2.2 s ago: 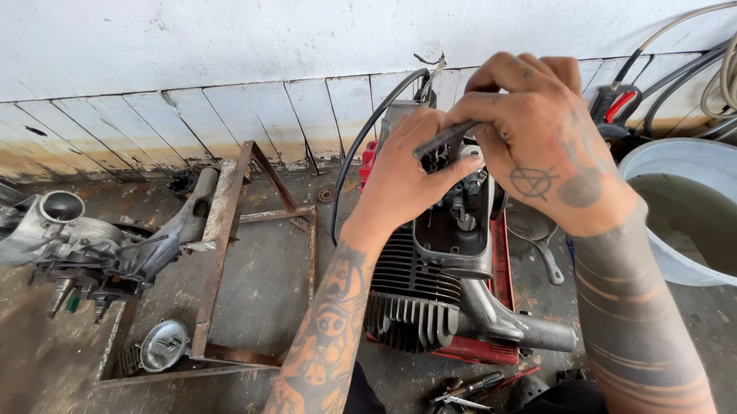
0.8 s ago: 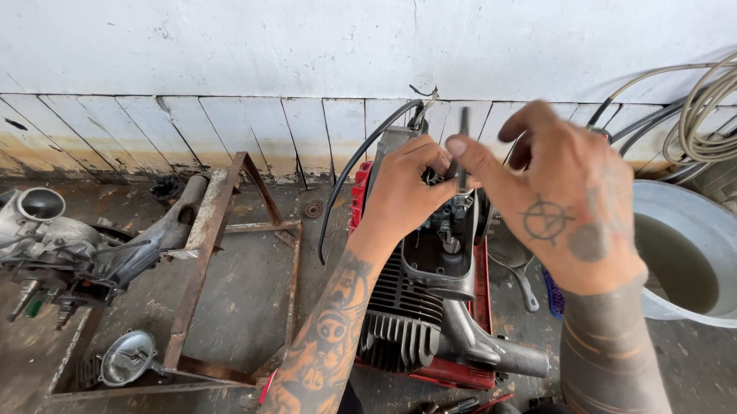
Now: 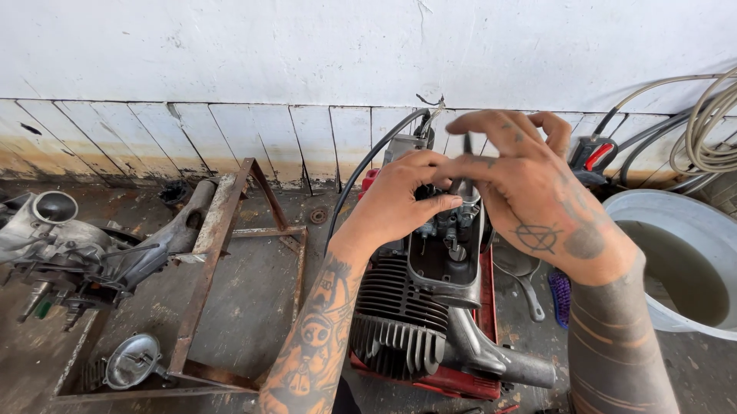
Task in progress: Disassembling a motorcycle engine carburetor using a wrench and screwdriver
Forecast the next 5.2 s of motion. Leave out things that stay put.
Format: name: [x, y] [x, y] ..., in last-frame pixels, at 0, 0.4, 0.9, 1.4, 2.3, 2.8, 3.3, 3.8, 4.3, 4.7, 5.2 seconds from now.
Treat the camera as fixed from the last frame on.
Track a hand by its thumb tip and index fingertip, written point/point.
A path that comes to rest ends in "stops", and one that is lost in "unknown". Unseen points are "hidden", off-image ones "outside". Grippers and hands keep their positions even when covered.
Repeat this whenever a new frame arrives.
T-handle socket wrench: [466, 167] [452, 153] [463, 151] [458, 164] [456, 163] [447, 187] [447, 174] [448, 165] [447, 175] [447, 167] [456, 187]
left hand: [459, 201]/[451, 193] [460, 191]/[456, 161] [466, 196]/[438, 199] [466, 203]/[449, 198] [473, 201]/[432, 195] [462, 206]/[461, 195] [453, 198]/[449, 184] [457, 188]/[441, 191] [468, 213]/[462, 179] [461, 200]/[439, 192] [453, 210]/[455, 199]
right hand: [493, 183]/[437, 183] [461, 151]/[510, 165] [470, 165]/[478, 151] [484, 139]/[480, 119] [462, 142]/[506, 152] [485, 184]/[445, 172] [449, 192]/[447, 155] [467, 194]/[433, 132] [474, 147]/[490, 125] [463, 180]/[450, 156] [484, 189]/[447, 195]

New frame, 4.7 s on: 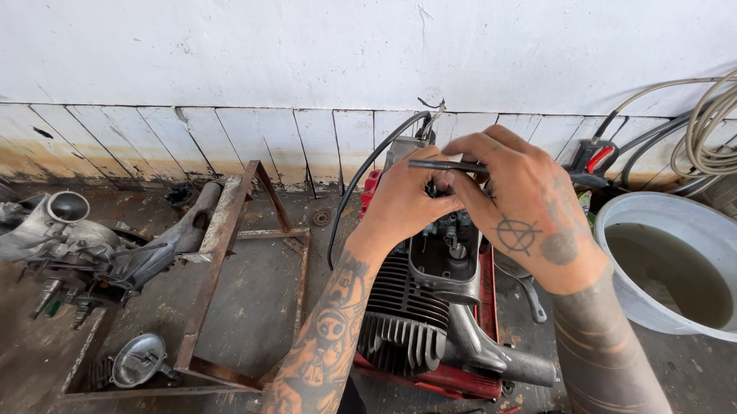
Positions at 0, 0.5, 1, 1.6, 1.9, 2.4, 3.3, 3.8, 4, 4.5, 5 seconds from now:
T-handle socket wrench: [447, 167] [456, 186] [451, 161] [452, 164] [445, 162] [458, 170] [457, 162] [451, 168] [461, 161] [448, 160] [518, 150]
left hand: [461, 200]/[439, 192] [453, 209]/[455, 199] [452, 197]/[437, 189] [463, 201]/[439, 193] [457, 183]/[436, 184] [451, 208]/[453, 181] [459, 196]/[439, 193] [467, 205]/[442, 197] [450, 196]/[443, 190] [456, 204]/[450, 181] [435, 222]/[434, 205]
right hand: [462, 178]/[450, 155] [483, 187]/[446, 193] [433, 179]/[465, 151] [486, 151]/[468, 106] [472, 176]/[451, 139] [468, 192]/[439, 160] [463, 174]/[458, 156] [465, 167]/[459, 137] [437, 157]/[497, 126] [461, 165]/[443, 151] [546, 111]/[542, 99]

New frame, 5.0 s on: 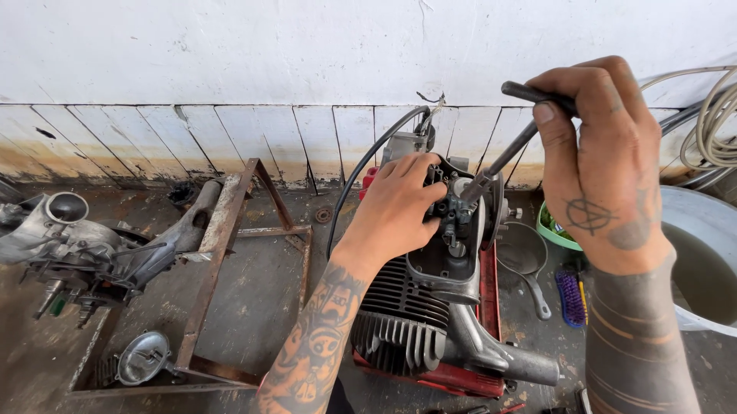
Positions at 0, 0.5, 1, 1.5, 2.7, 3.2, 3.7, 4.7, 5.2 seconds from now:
T-handle socket wrench: [516, 144] [525, 148] [532, 146] [545, 144] [673, 164] [674, 274] [674, 381] outside [507, 404]
left hand: [435, 218]/[433, 202] [439, 210]/[435, 201] [439, 208]/[438, 197] [439, 205]/[434, 200] [413, 221]/[405, 228] [419, 199]/[411, 226] [335, 399]/[325, 397] outside outside
right hand: [545, 103]/[540, 90] [559, 106]/[552, 92] [565, 102]/[559, 88] [593, 96]/[589, 80] outside unknown

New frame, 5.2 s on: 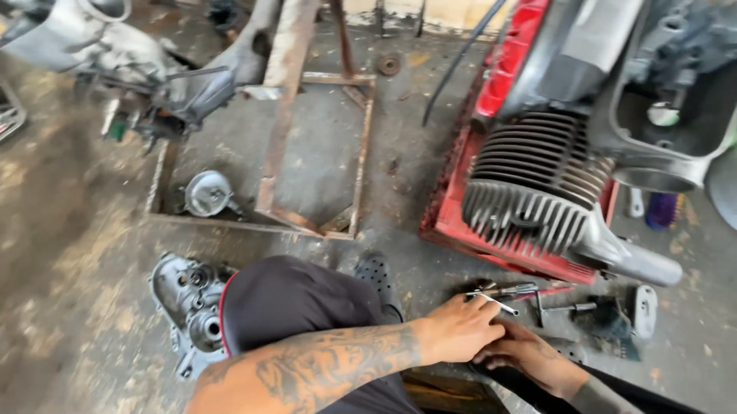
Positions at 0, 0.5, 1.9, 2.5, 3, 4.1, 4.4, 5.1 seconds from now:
small metal bolt: hidden hidden [480, 291] [480, 294] [483, 296] [464, 297] [469, 303] hidden
left hand: [487, 342]/[488, 332] [476, 317]/[489, 314] [483, 297]/[475, 284] [479, 293]/[471, 282] [476, 296]/[469, 287] [467, 302]/[464, 291] [459, 314]/[455, 303] [445, 325]/[447, 306]
right hand: [495, 346]/[478, 333] [487, 327]/[476, 319] [487, 289]/[487, 292] [488, 293]/[488, 293] [494, 294]/[495, 293] [468, 311]/[468, 298] [478, 317]/[476, 303] [541, 309]/[545, 303]

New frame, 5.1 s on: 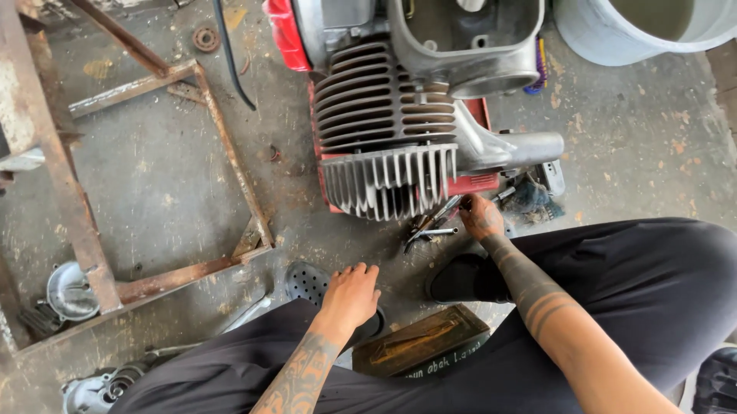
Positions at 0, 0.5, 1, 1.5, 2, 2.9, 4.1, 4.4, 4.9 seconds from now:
left hand: [376, 294]/[373, 271] [378, 289]/[374, 271] [389, 283]/[385, 268] [269, 269]/[247, 264] [285, 291]/[243, 228] [327, 199]/[276, 132] [365, 27]/outside [363, 25]/outside [364, 27]/outside
right hand: [463, 212]/[465, 205] [461, 204]/[465, 200] [481, 183]/[485, 191] [529, 178]/[531, 172] [576, 168]/[587, 159] [528, 148]/[543, 99] outside outside outside

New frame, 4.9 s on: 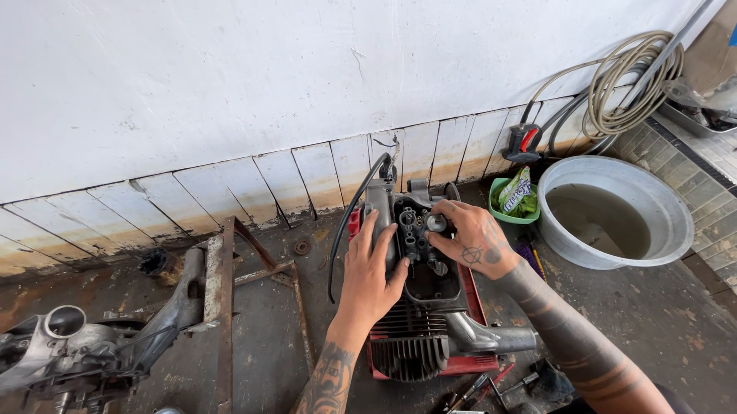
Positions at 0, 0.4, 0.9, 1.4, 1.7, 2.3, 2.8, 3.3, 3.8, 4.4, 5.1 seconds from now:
grey metal carburetor: [420, 233] [421, 236] [457, 236] [510, 337] [487, 402] outside outside [386, 411] [365, 405] [378, 406] [379, 402]
small chrome socket driver: [466, 400] [466, 400] [466, 400] [466, 400] [466, 400] [466, 400] [466, 400] [466, 400] [442, 381] [408, 407] [410, 401]
left hand: [407, 260]/[398, 224] [407, 262]/[396, 226] [406, 264]/[392, 229] [457, 348]/[502, 313] [460, 394]/[492, 383] outside outside/[392, 391] [395, 413]/[383, 387] [363, 388]/[360, 390] [384, 413]/[375, 385] [381, 410]/[376, 384]
right hand: [432, 235]/[432, 214] [428, 232]/[431, 214] [468, 231]/[476, 212] [543, 341]/[542, 312] outside/[514, 386] outside outside [470, 393]/[470, 387] [443, 385]/[449, 378] [410, 388]/outside [410, 405]/[408, 399]

